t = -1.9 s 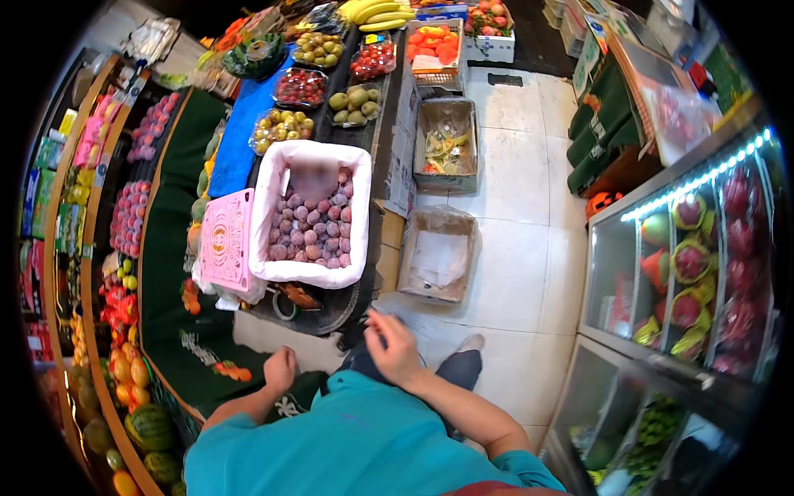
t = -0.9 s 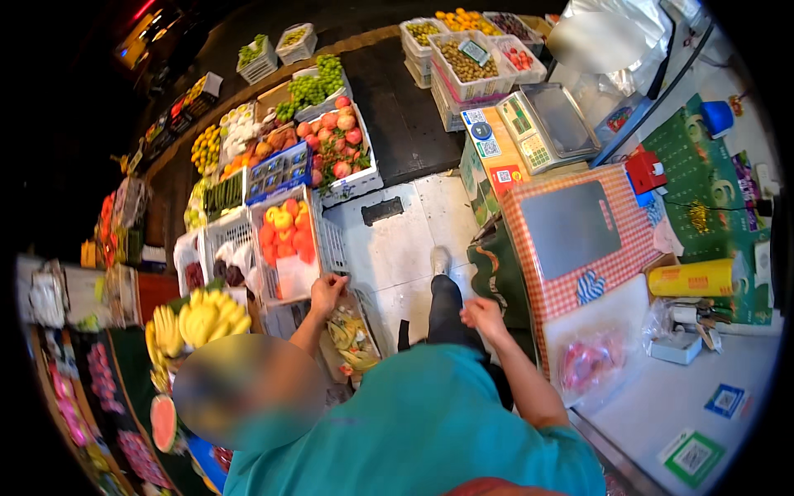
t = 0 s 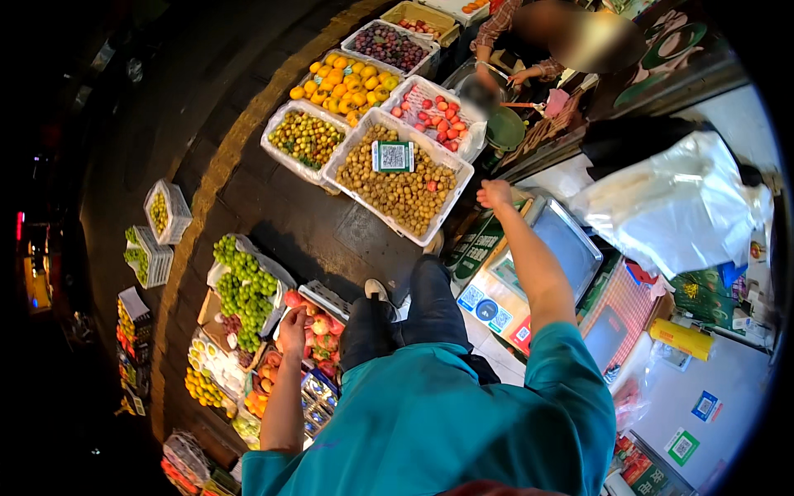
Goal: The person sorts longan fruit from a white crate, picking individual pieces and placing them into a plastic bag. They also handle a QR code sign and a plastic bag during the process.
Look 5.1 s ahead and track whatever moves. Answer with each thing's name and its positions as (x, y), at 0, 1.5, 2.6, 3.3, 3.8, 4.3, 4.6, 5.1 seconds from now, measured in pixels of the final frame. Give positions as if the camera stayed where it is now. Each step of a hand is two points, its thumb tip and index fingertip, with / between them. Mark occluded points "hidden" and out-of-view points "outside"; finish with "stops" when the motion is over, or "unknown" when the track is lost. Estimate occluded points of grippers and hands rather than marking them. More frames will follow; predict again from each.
metal chopsticks: hidden (505, 153) (521, 458) (570, 475) (599, 455) (592, 457) (579, 451) (546, 429)
left hand: (302, 310)/(305, 308) (323, 279)/(325, 283) (464, 349)/(457, 346) (574, 422)/(573, 419) (595, 432)/(601, 424) (607, 419)/(610, 414) (586, 437)/(588, 438) (558, 396)/(557, 391)
right hand: (482, 179)/(481, 186) (492, 153)/(488, 169) (513, 456)/(502, 458) (571, 469)/(570, 462) (594, 458)/(588, 456) (589, 459)/(582, 458) (576, 451)/(571, 450) (549, 427)/(547, 426)

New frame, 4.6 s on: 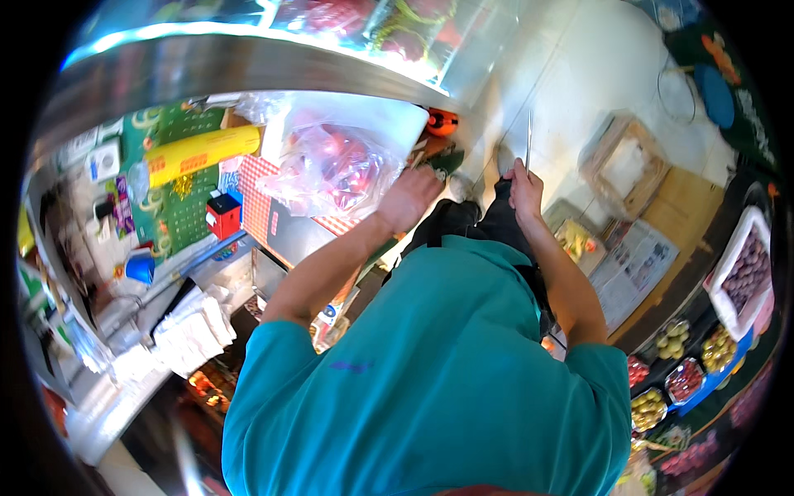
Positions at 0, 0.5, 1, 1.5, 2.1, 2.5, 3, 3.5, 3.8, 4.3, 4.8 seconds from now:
metal chopsticks: (528, 141) (482, 204) (491, 213) (522, 192) (395, 191) (314, 275) (296, 245) (302, 235) (321, 238) (332, 238) (332, 232)
white cutlery case: hidden hidden hidden (435, 190) (387, 249) (356, 331) (304, 275) (313, 263) (319, 256) (327, 243) (332, 247)
dark green printed cloth: (439, 165) (433, 189) (426, 195) (412, 209) stops
left hand: (429, 198)/(439, 183) (415, 201)/(411, 200) (391, 162)/(392, 167) (435, 201)/(445, 207) (390, 302)/(413, 294) (333, 342)/(302, 334) (325, 303)/(321, 292) (334, 283)/(331, 277) (334, 258)/(333, 269) (341, 246)/(346, 253) (344, 252)/(349, 255)
right hand: (518, 160)/(509, 177) (476, 203)/(466, 216) (483, 220)/(473, 232) (509, 203)/(499, 214) (400, 242)/(394, 242) (348, 297)/(354, 313) (312, 275)/(317, 278) (322, 265)/(325, 263) (338, 254)/(348, 253) (343, 243)/(357, 247) (339, 245)/(347, 246)

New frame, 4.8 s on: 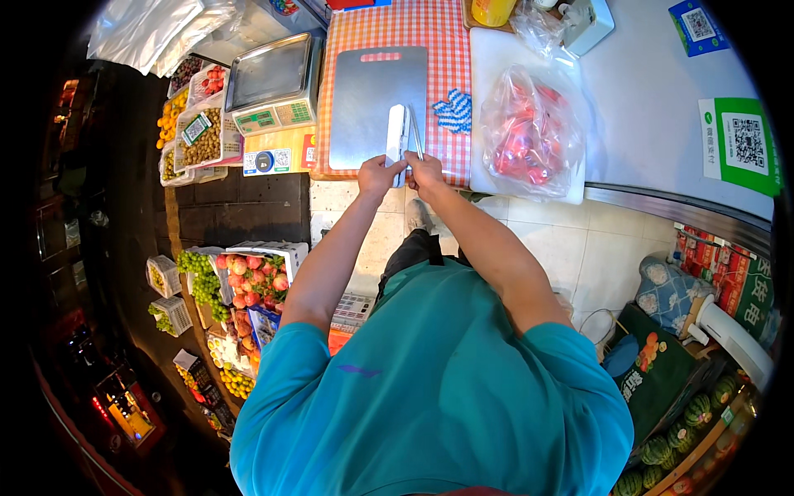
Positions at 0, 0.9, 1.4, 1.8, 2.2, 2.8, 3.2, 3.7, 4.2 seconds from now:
metal chopsticks: (417, 136) (411, 133) (430, 127) (406, 147) (410, 143) hidden hidden hidden hidden
white cutlery case: (397, 143) (400, 138) (403, 141) (403, 142) (404, 142) (415, 139) (414, 171) (462, 254) (483, 239)
left hand: (405, 162)/(398, 166) (398, 155)/(398, 157) (396, 157)/(397, 157) (399, 159)/(393, 153) (404, 157)/(395, 151) (422, 161)/(407, 152) (433, 187)/(429, 182) (446, 218)/(451, 211) (474, 207)/(483, 203)
right hand: (406, 151)/(407, 159) (408, 156)/(418, 158) (456, 137)/(455, 137) (416, 122)/(416, 123) (409, 111)/(407, 111) (423, 140)/(435, 146) (434, 198)/(433, 200) (470, 284)/(469, 276) (478, 259)/(473, 261)

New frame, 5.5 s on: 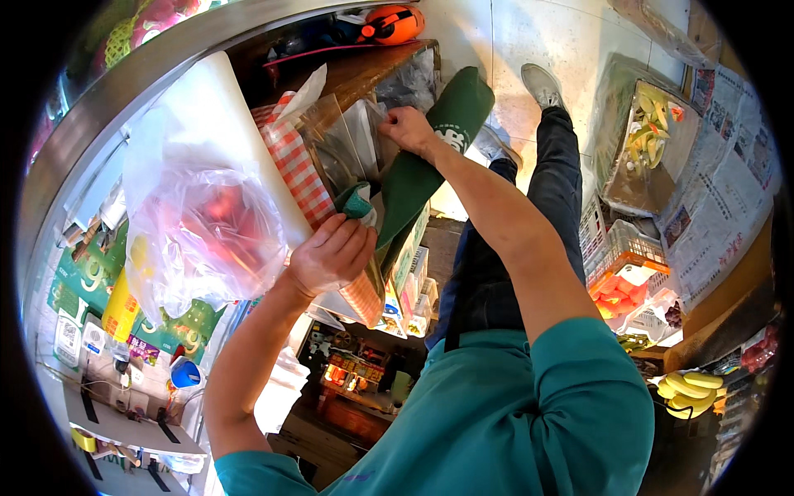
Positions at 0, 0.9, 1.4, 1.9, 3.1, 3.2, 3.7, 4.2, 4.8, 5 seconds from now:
dark green printed cloth: (428, 161) (430, 152) (418, 121) (421, 100) hidden hidden hidden hidden hidden hidden
white crate of longans: (380, 325) (380, 325) (380, 325) (380, 325) (381, 314) (381, 310) (377, 315) (378, 319) (381, 321) (381, 309)
left hand: (358, 246)/(368, 231) (363, 244)/(370, 230) (401, 251)/(401, 235) (466, 338)/(465, 333) (429, 338)/(432, 335) (414, 336)/(413, 335) (393, 330)/(391, 334) (392, 330)/(390, 335) (381, 331)/(377, 336) (368, 322)/(371, 321)
right hand: (378, 129)/(388, 129) (354, 143)/(360, 143) (387, 117)/(378, 135) (397, 17)/outside (361, 301)/(348, 295) (362, 299)/(347, 295) (363, 304)/(347, 301) (359, 314)/(347, 314) (367, 318)/(357, 316) (367, 319)/(357, 315)

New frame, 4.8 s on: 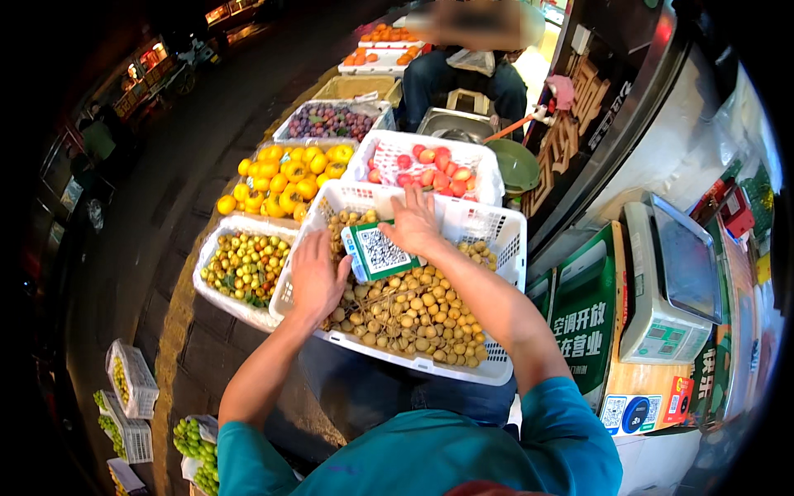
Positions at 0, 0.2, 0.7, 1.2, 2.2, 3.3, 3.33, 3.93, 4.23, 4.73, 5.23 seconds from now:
green and white QR code sign: (380, 249) (388, 250) (381, 201) (390, 206) (384, 196) (380, 194) (379, 194) (399, 188) (420, 212) (411, 213) (378, 192)
left hand: (346, 257)/(326, 232) (374, 219)/(355, 222) (360, 182)/(369, 197) (363, 190)/(371, 199) (358, 189)/(371, 189) (373, 196)/(377, 194) (372, 195)/(377, 193) (385, 197)/(392, 192) (402, 217)/(405, 218) (395, 214)/(400, 210) (364, 188)/(373, 190)
right hand: (384, 224)/(398, 197) (387, 225)/(400, 196) (428, 163)/(413, 173) (408, 189)/(407, 188) (409, 192)/(407, 202) (429, 175)/(424, 179) (430, 175)/(425, 179) (381, 225)/(390, 241) (366, 251)/(377, 263) (371, 258)/(376, 265) (407, 189)/(406, 176)

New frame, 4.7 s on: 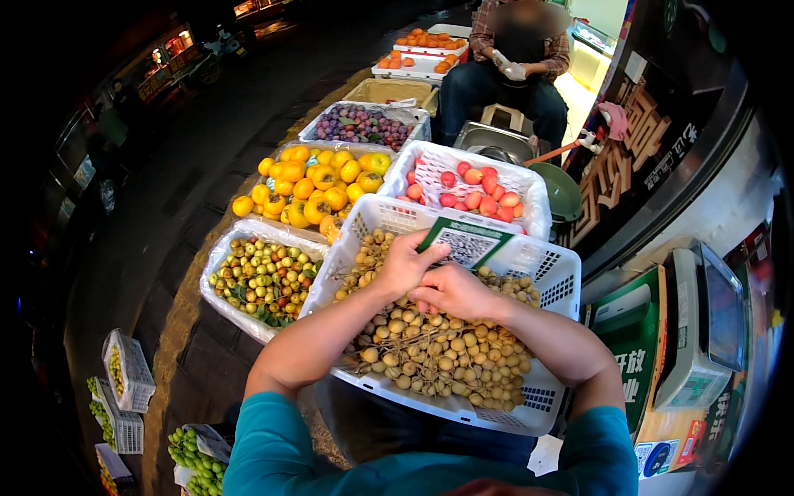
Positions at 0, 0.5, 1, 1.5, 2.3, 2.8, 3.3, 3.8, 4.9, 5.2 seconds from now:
green and white QR code sign: (463, 246) (425, 215) (428, 216) (420, 210) (426, 204) (435, 218) (440, 222) (435, 219) (423, 214) (426, 216)
left hand: (445, 245)/(449, 239) (409, 210)/(417, 212) (410, 210)/(422, 210) (400, 206)/(415, 204) (406, 203)/(421, 202) (416, 212)/(429, 210) (425, 216)/(435, 214) (418, 212)/(427, 211) (404, 207)/(411, 209) (409, 208)/(416, 211)
right hand: (414, 294)/(418, 301) (465, 219)/(463, 203) (455, 217)/(452, 208) (444, 247)/(443, 222) (461, 219)/(464, 208) (456, 225)/(456, 216) (470, 208)/(468, 208) (514, 182)/(500, 200) (531, 219)/(540, 217) (549, 212)/(548, 212)

